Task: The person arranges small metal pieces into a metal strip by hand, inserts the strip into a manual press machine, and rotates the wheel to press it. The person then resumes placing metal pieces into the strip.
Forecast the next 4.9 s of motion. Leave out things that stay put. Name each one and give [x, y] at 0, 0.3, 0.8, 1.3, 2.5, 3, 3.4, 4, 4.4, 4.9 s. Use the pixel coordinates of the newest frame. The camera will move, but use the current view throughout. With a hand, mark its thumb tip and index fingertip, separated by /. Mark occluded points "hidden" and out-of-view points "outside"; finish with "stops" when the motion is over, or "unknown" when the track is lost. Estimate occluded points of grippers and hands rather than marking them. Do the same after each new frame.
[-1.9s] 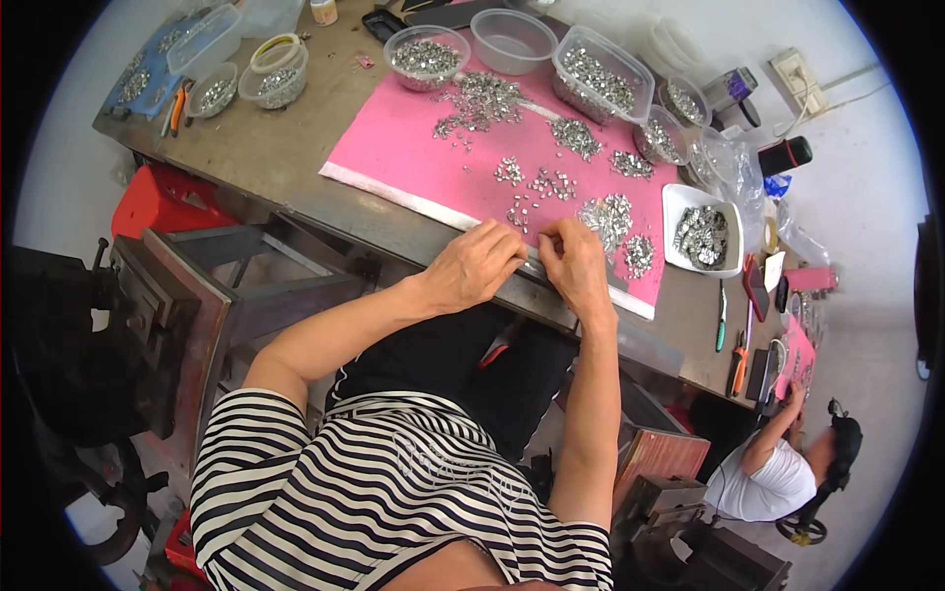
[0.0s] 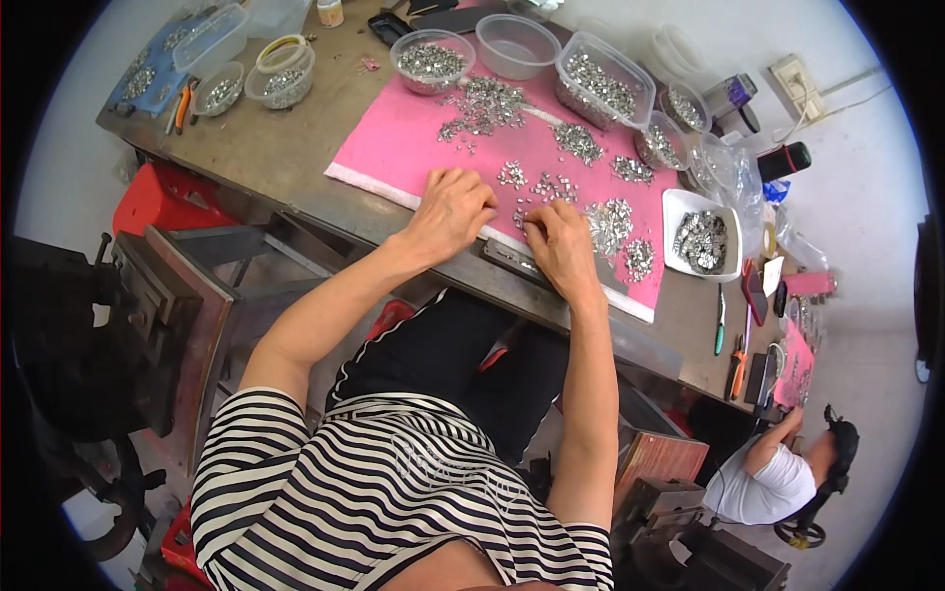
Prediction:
small silver metal piece: [526, 220] [539, 220] [546, 270] [542, 268] hidden hidden hidden hidden hidden hidden
small silver metal piece: hidden hidden hidden hidden [524, 218] [550, 231] [564, 244] [549, 272] [546, 275] hidden
left hand: [491, 212]/[493, 206] [491, 213]/[490, 209] [504, 228]/[502, 224] [533, 264]/[531, 259] [512, 217]/[518, 210] [510, 218]/[508, 208] [504, 220]/[503, 213] [497, 208]/[497, 206] [499, 217]/[497, 211] [497, 218]/[496, 210]
right hand: [529, 223]/[532, 218] [540, 230]/[544, 228] [552, 274]/[555, 270] [551, 275]/[553, 269] [522, 226]/[529, 222] [554, 239]/[561, 237] [562, 250]/[567, 244] [554, 276]/[560, 273] [554, 280]/[558, 275] [531, 226]/[532, 218]

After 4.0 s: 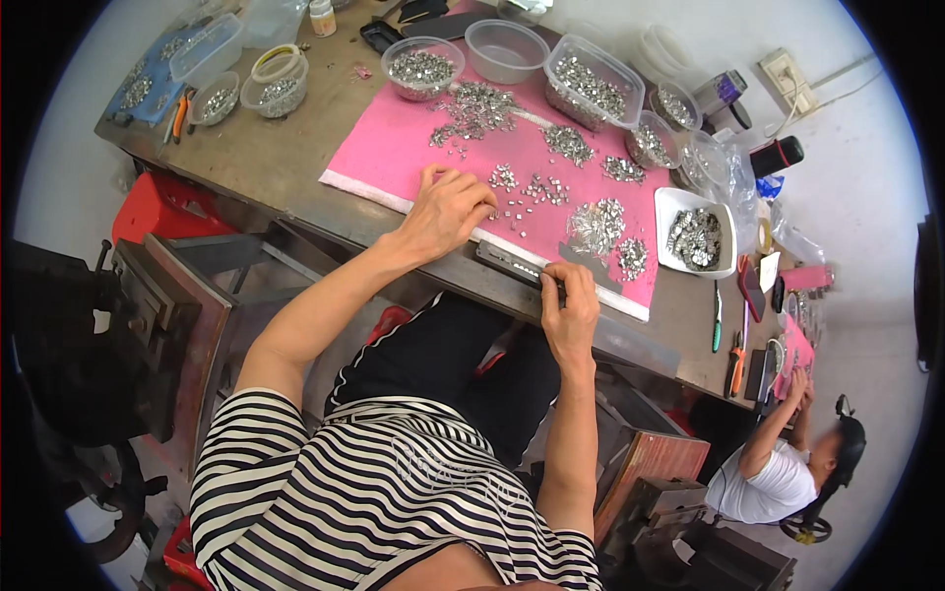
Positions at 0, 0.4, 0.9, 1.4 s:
small silver metal piece: hidden hidden [512, 226] [552, 238]
right hand: [547, 276]/[552, 272] [547, 279]/[551, 274] [523, 227]/[524, 219] [556, 244]/[559, 241]

